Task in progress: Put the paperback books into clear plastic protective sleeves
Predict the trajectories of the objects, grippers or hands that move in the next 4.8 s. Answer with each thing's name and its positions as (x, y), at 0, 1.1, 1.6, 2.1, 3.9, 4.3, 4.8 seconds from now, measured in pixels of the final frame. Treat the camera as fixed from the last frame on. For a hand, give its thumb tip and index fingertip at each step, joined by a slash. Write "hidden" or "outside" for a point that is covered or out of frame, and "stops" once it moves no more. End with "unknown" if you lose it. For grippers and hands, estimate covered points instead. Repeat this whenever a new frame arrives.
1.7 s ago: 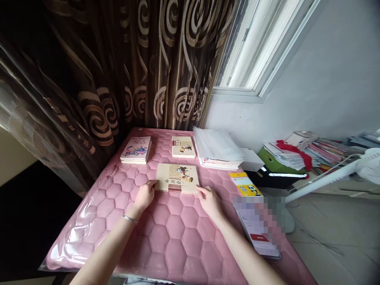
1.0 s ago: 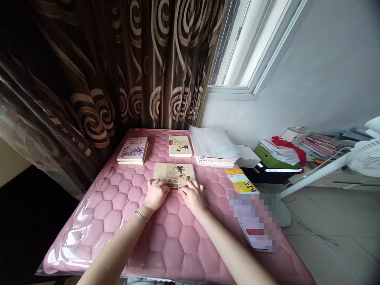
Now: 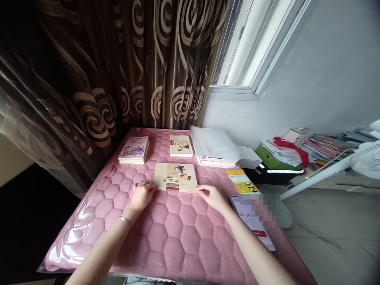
cream illustrated paperback in clear sleeve: (175, 177) (175, 175) (175, 175) (176, 175) (134, 145) stops
left hand: (152, 189)/(155, 189) (164, 176)/(163, 172) (164, 180)/(159, 178) unknown
right hand: (201, 189)/(196, 188) (187, 184)/(190, 189) (187, 183)/(188, 186) (188, 183)/(187, 182) (144, 149)/(142, 148) (143, 153)/(143, 150) (144, 159)/(140, 154)

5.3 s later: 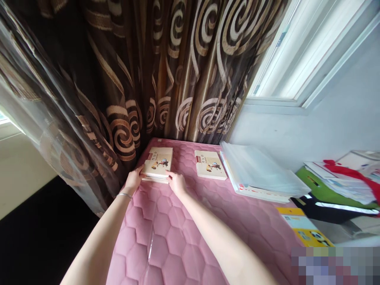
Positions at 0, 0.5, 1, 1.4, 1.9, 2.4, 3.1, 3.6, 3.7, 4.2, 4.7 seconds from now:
cream illustrated paperback: (210, 164) (210, 164) (210, 164) (210, 164) (209, 164) (209, 163) (212, 218) stops
clear plastic book sleeve: hidden hidden hidden hidden hidden hidden hidden (258, 164) (258, 165) (247, 229) (214, 268)
left hand: (144, 175)/(146, 166) (144, 175)/(144, 167) (143, 175)/(143, 168) (142, 179)/(139, 169) (190, 211)/(189, 200) (190, 210)/(189, 199) (188, 206)/(188, 199) (188, 205)/(188, 200) (188, 205)/(188, 199) (187, 206)/(189, 201) (179, 219)/(183, 214)
right hand: (168, 178)/(163, 172) (167, 178)/(164, 172) (167, 177)/(165, 172) (169, 181)/(166, 171) (213, 181)/(209, 174) (212, 175)/(207, 170) (225, 250)/(221, 250) (257, 174)/(251, 167) (261, 171)/(254, 170) (273, 281)/(260, 264) outside

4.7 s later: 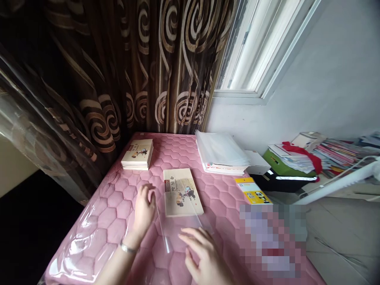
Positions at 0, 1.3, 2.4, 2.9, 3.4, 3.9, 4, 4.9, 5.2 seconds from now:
cream illustrated paperback: (182, 192) (181, 191) (194, 190) (202, 192) (204, 189) (221, 185) (217, 192) (198, 205) (199, 202)
clear plastic book sleeve: (175, 222) (153, 232) (149, 223) (151, 222) (151, 223) (168, 236) (167, 236) (168, 228) (168, 225)
left hand: (152, 193)/(156, 189) (143, 227)/(141, 211) (171, 239)/(169, 215) (175, 235)/(171, 212) (175, 235)/(171, 212) (196, 222)/(190, 202) (188, 221)/(188, 203) (170, 232)/(178, 210) (176, 230)/(179, 206)
right hand: (191, 244)/(179, 235) (194, 190)/(195, 192) (202, 182)/(201, 187) (208, 185)/(207, 188) (210, 182)/(209, 181) (234, 178)/(229, 174) (227, 184)/(223, 180) (205, 199)/(205, 199) (205, 195)/(205, 196)

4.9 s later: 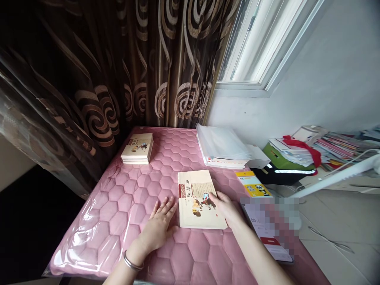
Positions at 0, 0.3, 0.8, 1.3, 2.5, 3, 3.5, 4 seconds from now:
clear plastic book sleeve: (169, 220) (169, 218) (170, 215) (168, 215) (169, 212) (169, 216) (167, 217) (167, 219)
left hand: (172, 224)/(179, 203) (177, 222)/(180, 200) (179, 218)/(182, 196) (183, 217)/(181, 196) (181, 223)/(183, 199) (182, 224)/(182, 201) stops
right hand: (206, 192)/(206, 192) (207, 189)/(206, 190) (206, 186)/(204, 186) (206, 186)/(204, 188) (209, 191)/(211, 198) stops

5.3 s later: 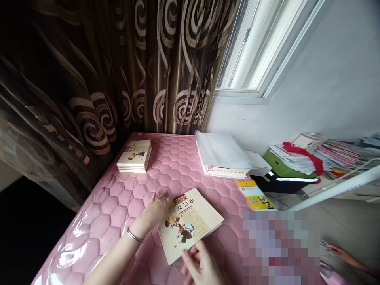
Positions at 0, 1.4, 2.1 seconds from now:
cream illustrated paperback: (188, 223) (179, 226) (181, 227)
right hand: (187, 243)/(196, 252) (204, 218)/(201, 216) (204, 221)/(201, 211)

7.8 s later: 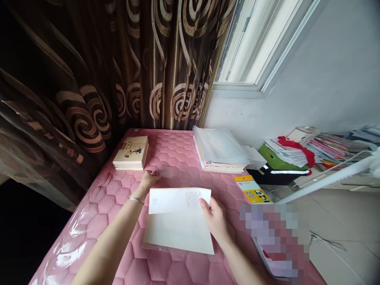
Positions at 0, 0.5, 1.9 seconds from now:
right hand: (201, 199)/(200, 202) (191, 204)/(179, 197) (162, 200)/(164, 185)

